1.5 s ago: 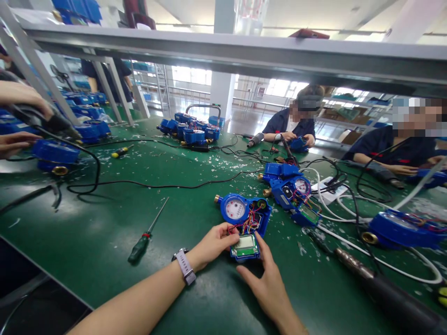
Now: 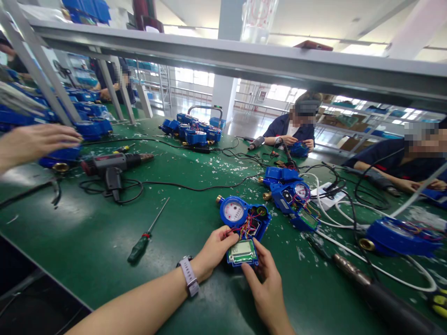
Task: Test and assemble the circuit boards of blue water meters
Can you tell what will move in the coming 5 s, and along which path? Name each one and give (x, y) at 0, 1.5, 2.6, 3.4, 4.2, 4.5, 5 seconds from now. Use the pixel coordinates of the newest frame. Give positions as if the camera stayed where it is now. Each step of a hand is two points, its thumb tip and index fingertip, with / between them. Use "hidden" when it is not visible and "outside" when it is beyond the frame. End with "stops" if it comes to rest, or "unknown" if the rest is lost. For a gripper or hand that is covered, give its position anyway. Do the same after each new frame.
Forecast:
blue water meter with wired display board: (242, 226) (241, 230) (248, 231) (245, 229) (240, 234) (236, 246) (236, 243)
left hand: (244, 234)/(235, 240) (244, 242)/(244, 244) (250, 261)/(248, 254) (239, 270)/(244, 255) (234, 289)/(240, 254) (226, 322)/(237, 278) (227, 325)/(235, 269)
right hand: (245, 261)/(252, 240) (254, 268)/(255, 246) (267, 261)/(265, 244) (260, 256)/(266, 243) (246, 294)/(264, 267) (255, 297)/(257, 283) (250, 294)/(256, 274)

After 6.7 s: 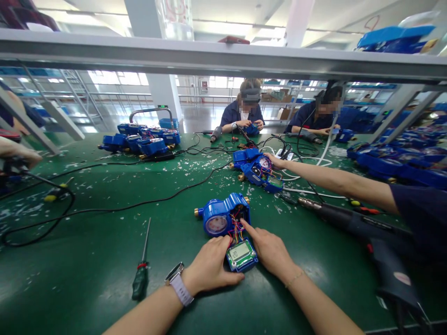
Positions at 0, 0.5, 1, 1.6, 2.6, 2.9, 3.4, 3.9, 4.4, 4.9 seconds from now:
left hand: (239, 277)/(234, 249) (245, 276)/(236, 245) (245, 263)/(238, 241) (242, 271)/(235, 244) (242, 270)/(237, 241) (242, 270)/(237, 241) (247, 283)/(237, 243) (236, 247)/(235, 256) (236, 241)/(239, 253) (235, 242)/(241, 247)
right hand: (256, 239)/(242, 222) (268, 266)/(258, 251) unknown

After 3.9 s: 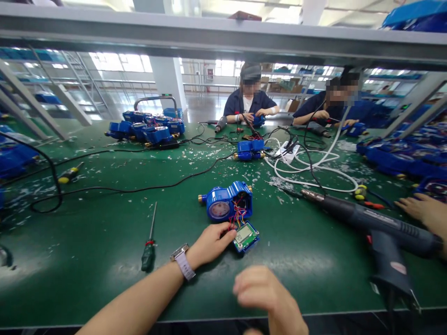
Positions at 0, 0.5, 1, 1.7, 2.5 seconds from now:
left hand: (237, 231)/(236, 239) (237, 225)/(240, 237) (236, 225)/(242, 231) (237, 239)/(245, 228) (240, 252)/(238, 226)
right hand: (245, 298)/(239, 272) (246, 250)/(256, 228) (247, 249)/(256, 228) (247, 250)/(256, 227) (297, 249)/(303, 232)

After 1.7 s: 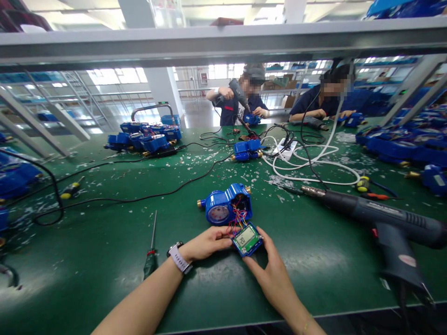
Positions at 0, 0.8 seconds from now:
left hand: (236, 243)/(245, 231) (241, 256)/(239, 229)
right hand: (249, 253)/(256, 229) (299, 249)/(304, 231)

